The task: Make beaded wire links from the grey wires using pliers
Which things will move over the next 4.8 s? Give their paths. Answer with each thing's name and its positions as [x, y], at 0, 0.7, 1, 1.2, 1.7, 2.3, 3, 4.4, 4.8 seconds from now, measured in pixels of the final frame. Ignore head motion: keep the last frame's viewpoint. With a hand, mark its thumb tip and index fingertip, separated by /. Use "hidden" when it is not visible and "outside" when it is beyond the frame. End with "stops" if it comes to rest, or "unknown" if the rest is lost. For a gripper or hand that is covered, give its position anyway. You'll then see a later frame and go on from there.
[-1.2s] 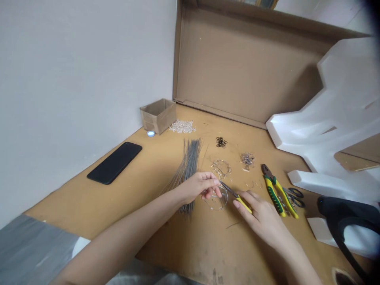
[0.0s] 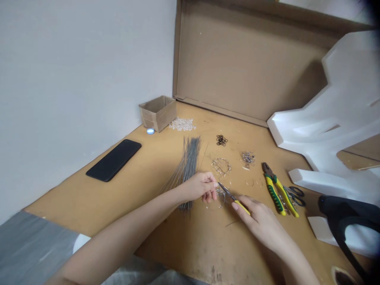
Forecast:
yellow-handled needle-nose pliers: [236, 201] [237, 205] [237, 203] [239, 202] [238, 200] [239, 200] [238, 201] [250, 191] [249, 193]
thin beaded wire loop: [216, 196] [216, 197] [217, 197] [217, 198] [216, 199] [216, 200] [215, 199] [228, 203] [229, 204]
left hand: [221, 184]/[216, 186] [219, 189]/[216, 191] [221, 187]/[217, 189] [223, 187]/[218, 190] [222, 187]/[220, 190] [222, 189]/[220, 192] [219, 195]/[218, 197] [228, 191]/[223, 195] [230, 199]/[226, 197]
right hand: [237, 204]/[235, 207] [238, 208]/[242, 217] [238, 207]/[242, 216] [239, 206]/[235, 204] [237, 204]/[235, 197] [237, 202]/[234, 194] stops

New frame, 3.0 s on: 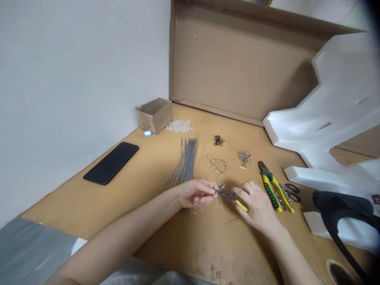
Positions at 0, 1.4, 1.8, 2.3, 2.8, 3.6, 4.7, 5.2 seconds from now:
yellow-handled needle-nose pliers: [235, 199] [246, 188] [244, 191] [243, 195] [246, 192] [240, 196] [240, 198] [241, 191]
thin beaded wire loop: [212, 198] [224, 202] [226, 203] [225, 202] [227, 203] [226, 201] stops
left hand: [216, 193]/[215, 196] [224, 190]/[220, 194] [226, 197]/[223, 196] [220, 196]/[223, 194] [226, 194]/[222, 198] [222, 199]/[221, 206] [222, 199]/[223, 204] [225, 192]/[226, 200]
right hand: [236, 200]/[231, 192] [237, 195]/[233, 192] [234, 196]/[233, 193] [232, 198]/[232, 195] [235, 198]/[234, 193] [233, 198]/[230, 198] [231, 200]/[227, 199] [234, 194]/[231, 197]

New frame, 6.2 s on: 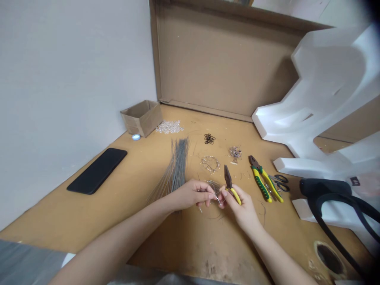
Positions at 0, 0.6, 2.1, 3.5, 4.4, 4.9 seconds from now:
yellow-handled needle-nose pliers: [230, 187] [231, 193] [228, 199] [228, 196] stops
thin beaded wire loop: [214, 202] [204, 201] [200, 201] [203, 200] stops
left hand: [216, 197]/[215, 202] [205, 188]/[206, 194] [204, 195]/[202, 201] [204, 188]/[204, 192] stops
right hand: [222, 191]/[221, 195] [232, 198]/[228, 186] [229, 203]/[223, 192] [228, 199]/[223, 189] [230, 199]/[224, 188] [231, 200]/[225, 191]

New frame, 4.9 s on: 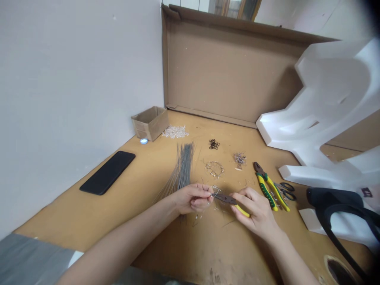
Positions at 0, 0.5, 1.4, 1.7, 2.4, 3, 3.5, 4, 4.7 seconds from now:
yellow-handled needle-nose pliers: [235, 203] [235, 199] [237, 191] [241, 190] [237, 193] [240, 195] [241, 195] [250, 187] [250, 191]
thin beaded wire loop: [208, 203] [210, 202] [224, 209] [224, 208] [223, 219] [222, 220] [223, 220] [214, 207] [204, 179]
left hand: [210, 195]/[211, 200] [214, 186]/[213, 193] [224, 198]/[224, 206] [223, 195]/[225, 206] [227, 210]/[226, 214] [223, 198]/[226, 212] [226, 205]/[226, 213] [221, 194]/[219, 202] [202, 169]/[204, 174]
right hand: [235, 207]/[230, 197] [236, 202]/[232, 195] [230, 197]/[229, 192] [233, 195]/[231, 190] [229, 200]/[226, 195] [231, 200]/[228, 195] [230, 201]/[229, 196] [243, 188]/[246, 182] [247, 190]/[246, 184]

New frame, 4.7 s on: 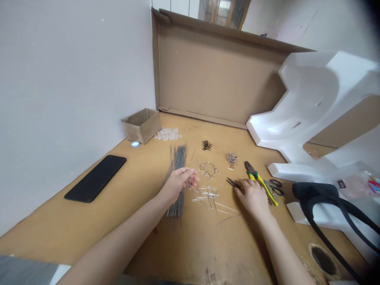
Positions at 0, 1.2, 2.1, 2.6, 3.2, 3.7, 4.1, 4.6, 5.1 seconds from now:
thin beaded wire loop: [198, 180] [204, 181] [208, 194] [207, 193] [209, 197] [207, 196] [204, 201] [203, 204] [207, 204]
left hand: [196, 170]/[197, 174] [197, 172]/[199, 177] [205, 181]/[208, 187] [204, 180]/[206, 187] [211, 187]/[208, 194] [210, 189]/[210, 194] [210, 190]/[211, 193] [211, 195]/[208, 199] [212, 201]/[211, 203]
right hand: [239, 188]/[238, 183] [221, 187]/[219, 186] [215, 189]/[211, 181] [217, 183]/[212, 193] [218, 182]/[213, 193] [219, 181]/[213, 189] [218, 182]/[212, 189] [214, 186]/[212, 196] [210, 190]/[209, 191]

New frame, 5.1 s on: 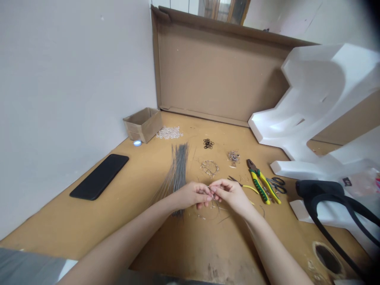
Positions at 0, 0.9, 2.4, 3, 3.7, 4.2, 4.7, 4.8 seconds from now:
yellow-handled needle-nose pliers: [244, 188] [244, 188] hidden [247, 182] [240, 207] [226, 204] [240, 206] [238, 208]
thin beaded wire loop: [208, 201] [213, 195] [212, 197] [211, 198] [208, 192] [208, 193] [211, 200] [212, 203]
left hand: [214, 199]/[213, 200] [212, 189]/[214, 191] [213, 191]/[211, 194] [213, 191]/[210, 195] [209, 186]/[208, 189] [207, 185]/[209, 190] [212, 190]/[210, 193] [213, 192]/[211, 195]
right hand: [212, 188]/[211, 189] [219, 185]/[219, 185] [232, 175]/[229, 175] [248, 189]/[247, 183] [241, 213]/[234, 210] [229, 211]/[223, 202] [241, 213]/[234, 203] [240, 214]/[233, 205]

